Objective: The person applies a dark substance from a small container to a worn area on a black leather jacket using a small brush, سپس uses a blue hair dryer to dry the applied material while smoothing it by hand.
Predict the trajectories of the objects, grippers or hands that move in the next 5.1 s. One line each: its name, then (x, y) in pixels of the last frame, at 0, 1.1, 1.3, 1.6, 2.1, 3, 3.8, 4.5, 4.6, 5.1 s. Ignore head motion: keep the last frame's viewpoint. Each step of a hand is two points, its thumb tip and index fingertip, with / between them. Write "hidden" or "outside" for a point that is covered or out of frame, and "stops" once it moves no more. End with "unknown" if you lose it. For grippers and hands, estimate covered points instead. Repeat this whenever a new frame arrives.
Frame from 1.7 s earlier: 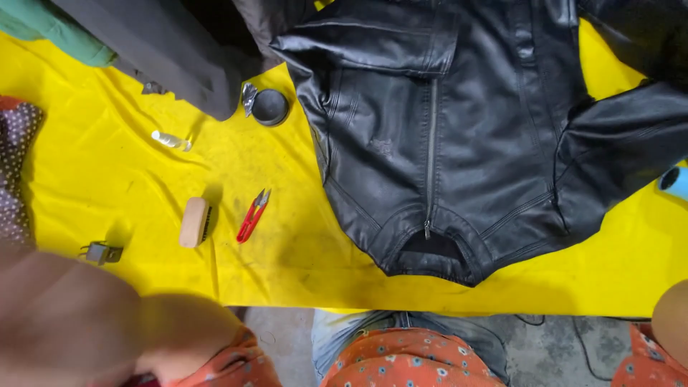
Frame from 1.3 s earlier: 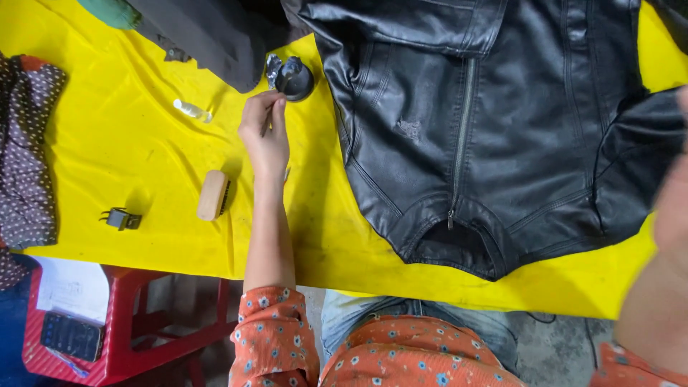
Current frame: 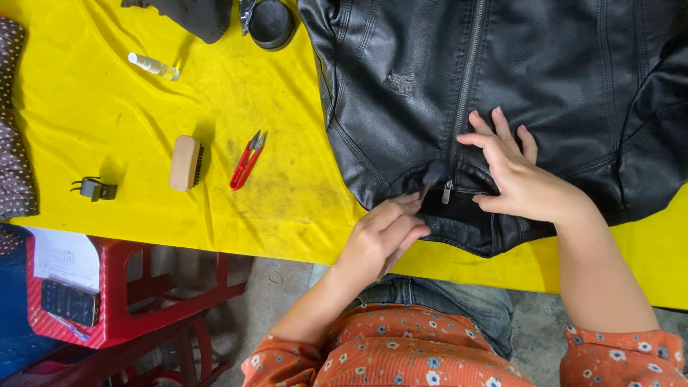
thin applicator brush with a dark padded tip: (414, 209) (428, 203) (418, 222) (418, 220) (416, 221) (411, 225) (419, 222) (367, 221) (381, 209) (366, 217)
left hand: (424, 231)/(418, 225) (451, 226)/(436, 219) (439, 239)/(426, 235) (437, 241)/(422, 237) (432, 243)/(421, 239) (431, 251)/(417, 247) (441, 242)/(427, 238) (375, 231)/(377, 231) (392, 221)/(391, 221) (366, 219)/(372, 225)
right hand: (481, 201)/(460, 151) (451, 186)/(457, 95) (450, 187)/(458, 96) (451, 188)/(459, 95) (450, 190)/(458, 96) (454, 190)/(457, 97) (453, 192)/(457, 98) stops

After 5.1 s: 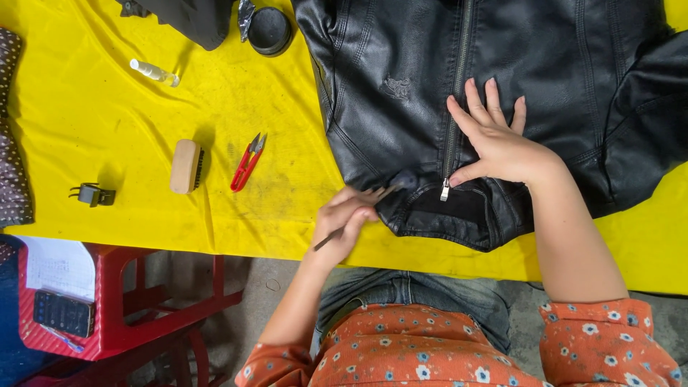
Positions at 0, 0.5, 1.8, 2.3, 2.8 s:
thin applicator brush with a dark padded tip: (368, 210) (387, 214) (361, 212) (364, 210) (379, 206)
left hand: (369, 210)/(374, 218) (394, 232)/(393, 235) (372, 222)/(376, 225) (379, 221)/(383, 221) (386, 218)/(391, 214)
right hand: (446, 189)/(449, 99) (426, 184)/(444, 106) (442, 194)/(435, 109) stops

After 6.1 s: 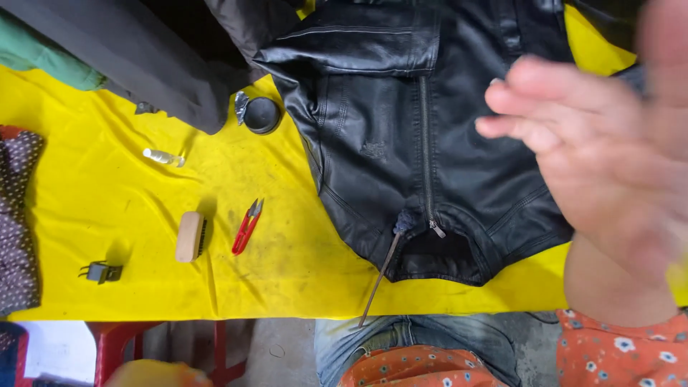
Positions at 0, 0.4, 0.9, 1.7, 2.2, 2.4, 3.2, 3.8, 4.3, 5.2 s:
thin applicator brush with a dark padded tip: (385, 267) (376, 262) (236, 122) (254, 125) (348, 167) (380, 194) (376, 210) (387, 207) (371, 186) (359, 177)
right hand: (595, 158)/(565, 60) (445, 141)/(454, 105) (435, 151)/(452, 109) (437, 154)/(456, 111) (431, 146)/(451, 106) (427, 143)/(448, 105) (423, 144)/(443, 106) stops

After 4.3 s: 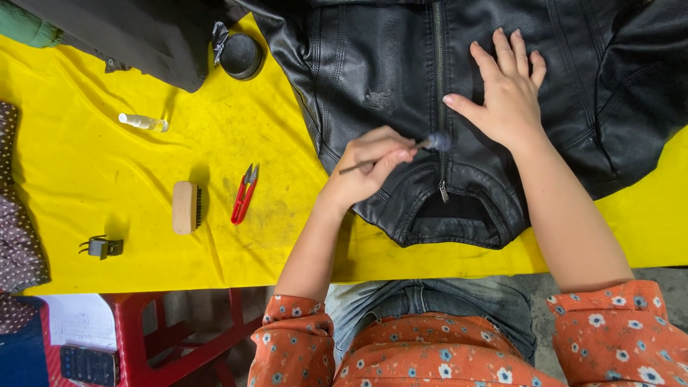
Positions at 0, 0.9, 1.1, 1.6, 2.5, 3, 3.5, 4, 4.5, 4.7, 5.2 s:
thin applicator brush with a dark padded tip: (396, 155) (380, 142) (386, 139) (370, 144) (402, 153) (409, 157) (424, 191) (417, 184) (418, 183) (417, 168) (395, 155)
left hand: (408, 156)/(411, 163) (391, 145)/(397, 147) (396, 142)/(402, 141) (383, 148)/(390, 137) (416, 154)/(422, 150) (425, 159)/(421, 161) (445, 184)/(430, 194) (440, 176)/(437, 175) (436, 175)/(430, 188) (435, 163)/(435, 163) (411, 145)/(415, 156)

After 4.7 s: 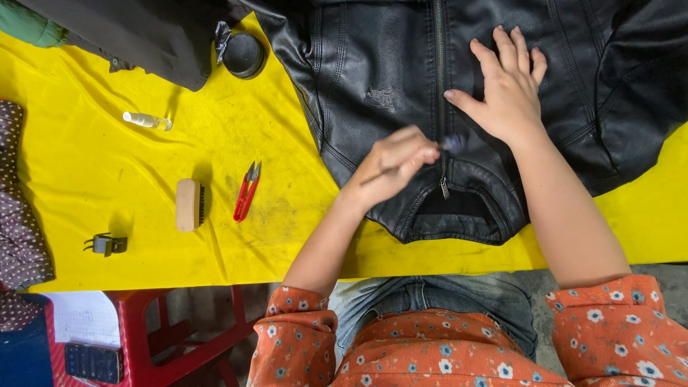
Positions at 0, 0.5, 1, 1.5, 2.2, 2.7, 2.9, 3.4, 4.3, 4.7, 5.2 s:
thin applicator brush with a dark padded tip: (414, 161) (392, 149) (382, 143) (377, 137) (378, 152) (379, 145) (381, 151) (216, 119) (338, 133) (395, 151) (366, 156)
left hand: (432, 156)/(432, 157) (408, 138)/(413, 151) (395, 134)/(403, 145) (391, 130)/(396, 139) (392, 136)/(397, 154) (392, 132)/(396, 147) (400, 142)/(404, 157) (207, 97)/(235, 94) (323, 116)/(356, 132) (412, 142)/(415, 158) (389, 144)/(386, 174)

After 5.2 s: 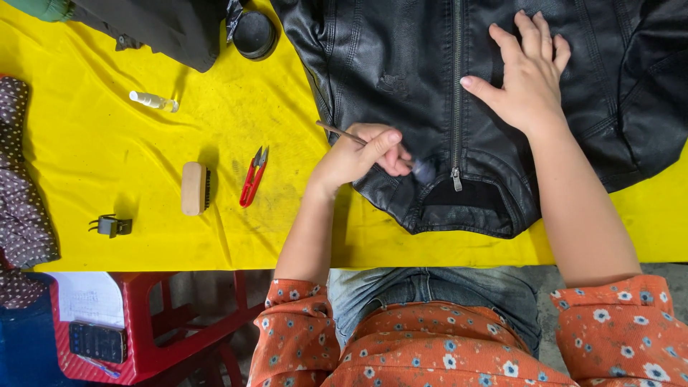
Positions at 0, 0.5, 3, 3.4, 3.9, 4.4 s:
thin applicator brush with a dark padded tip: (376, 146) (382, 143) (369, 114) (424, 5) outside outside
left hand: (401, 134)/(396, 165) (393, 126)/(398, 152) (379, 106)/(384, 113) outside outside outside

